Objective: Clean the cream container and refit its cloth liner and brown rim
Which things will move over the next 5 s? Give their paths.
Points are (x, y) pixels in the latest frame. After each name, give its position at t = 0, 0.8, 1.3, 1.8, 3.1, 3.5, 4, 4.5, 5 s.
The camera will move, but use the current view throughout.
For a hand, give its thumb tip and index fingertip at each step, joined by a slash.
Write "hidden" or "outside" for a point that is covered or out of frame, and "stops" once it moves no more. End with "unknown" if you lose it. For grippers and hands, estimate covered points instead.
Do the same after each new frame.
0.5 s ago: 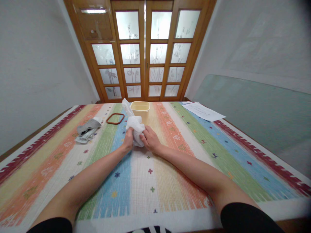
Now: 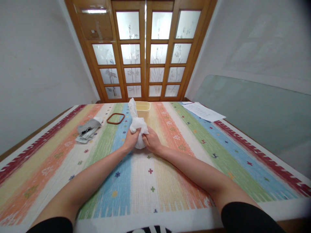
crumpled white plastic bag: (138, 130) (140, 136) (140, 137) (140, 137) (141, 135) (145, 133) (152, 131) (151, 131) (149, 132)
left hand: (141, 127)/(140, 126) (143, 137)/(145, 133) (142, 137)/(144, 134) unknown
right hand: (142, 135)/(140, 135) (144, 135)/(140, 125) (143, 135)/(137, 128) (140, 138)/(137, 127) (143, 130)/(140, 121) (147, 124)/(147, 117) (159, 115)/(159, 117) (155, 118)/(158, 114) (153, 120)/(156, 116)

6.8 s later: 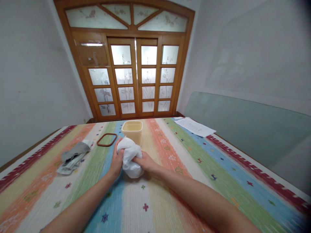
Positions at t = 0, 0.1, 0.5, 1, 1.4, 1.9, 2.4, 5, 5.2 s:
crumpled white plastic bag: (131, 157) (131, 157) (167, 122) (169, 128) (170, 132) (176, 129) stops
gray cleaning cloth: (76, 151) (76, 151) (76, 151) (76, 151) (76, 151) (76, 151) (76, 151) (85, 149) (86, 148)
left hand: (125, 148)/(123, 141) (124, 148)/(123, 141) (129, 151)/(131, 144) (133, 154)/(134, 146) (134, 157)/(135, 147) (135, 158)/(136, 148) (136, 159)/(137, 149) (81, 146)/(79, 148) (86, 150)/(80, 148)
right hand: (131, 158)/(130, 155) (132, 155)/(131, 154) (169, 123)/(168, 123) unknown

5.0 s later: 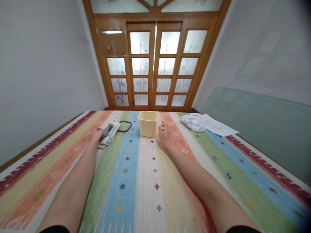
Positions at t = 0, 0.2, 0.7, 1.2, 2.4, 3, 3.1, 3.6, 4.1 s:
gray cleaning cloth: (106, 131) (107, 130) (109, 116) (140, 137) (149, 134) (149, 124) (150, 125) (150, 137) (145, 146)
cream plastic container: (148, 124) (148, 124) (148, 124) (148, 124) (148, 124) (148, 124) (148, 124) (145, 130) (150, 138)
left hand: (102, 129)/(100, 130) (106, 133)/(101, 131) (109, 119)/(106, 110) (139, 129)/(142, 121) (140, 134)/(141, 135) (141, 136)/(142, 135) (141, 136)/(140, 131) (146, 140)/(138, 124) (146, 145)/(144, 129)
right hand: (161, 127)/(161, 122) (160, 130)/(159, 134) (153, 132)/(154, 136) (147, 133)/(145, 129) (150, 128)/(150, 129) (153, 127)/(149, 122) (154, 127)/(149, 124) (155, 139)/(149, 140) (148, 148)/(146, 145)

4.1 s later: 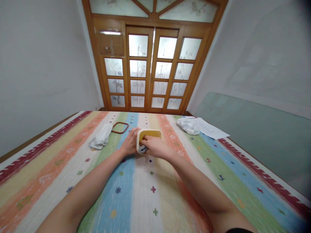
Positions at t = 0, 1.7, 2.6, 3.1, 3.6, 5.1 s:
gray cleaning cloth: (143, 148) hidden hidden (148, 141) hidden hidden
cream plastic container: (148, 140) (153, 145) (154, 148) (144, 134) (154, 146) (152, 147)
left hand: (143, 147)/(142, 131) (143, 149)/(146, 137) (145, 151)/(149, 140) (138, 141)/(137, 129) (144, 150)/(146, 137) (143, 152)/(146, 137)

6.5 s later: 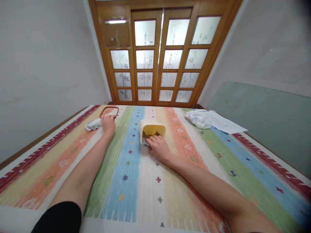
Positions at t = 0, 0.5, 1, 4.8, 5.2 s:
cream plastic container: (152, 131) (152, 131) (152, 131) (161, 138) (160, 137)
brown square rim: (109, 113) (111, 119) (112, 123) (119, 126) (119, 126)
folded white plastic liner: (96, 123) (104, 123) (112, 123) (116, 125) (116, 125)

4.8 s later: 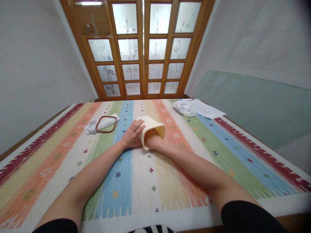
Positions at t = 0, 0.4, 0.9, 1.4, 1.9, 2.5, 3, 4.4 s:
gray cleaning cloth: hidden hidden (138, 129) (140, 134) (141, 138) (139, 134) (138, 130) hidden
cream plastic container: (151, 130) (150, 129) (141, 121) (143, 123) (145, 125) (144, 124) (145, 125) (146, 127)
left hand: (145, 142)/(146, 126) (145, 142)/(143, 123) (141, 134)/(133, 116) (142, 137)/(135, 117) (141, 139)/(136, 118) (141, 138)/(135, 118) (141, 138)/(136, 118) (141, 138)/(138, 119)

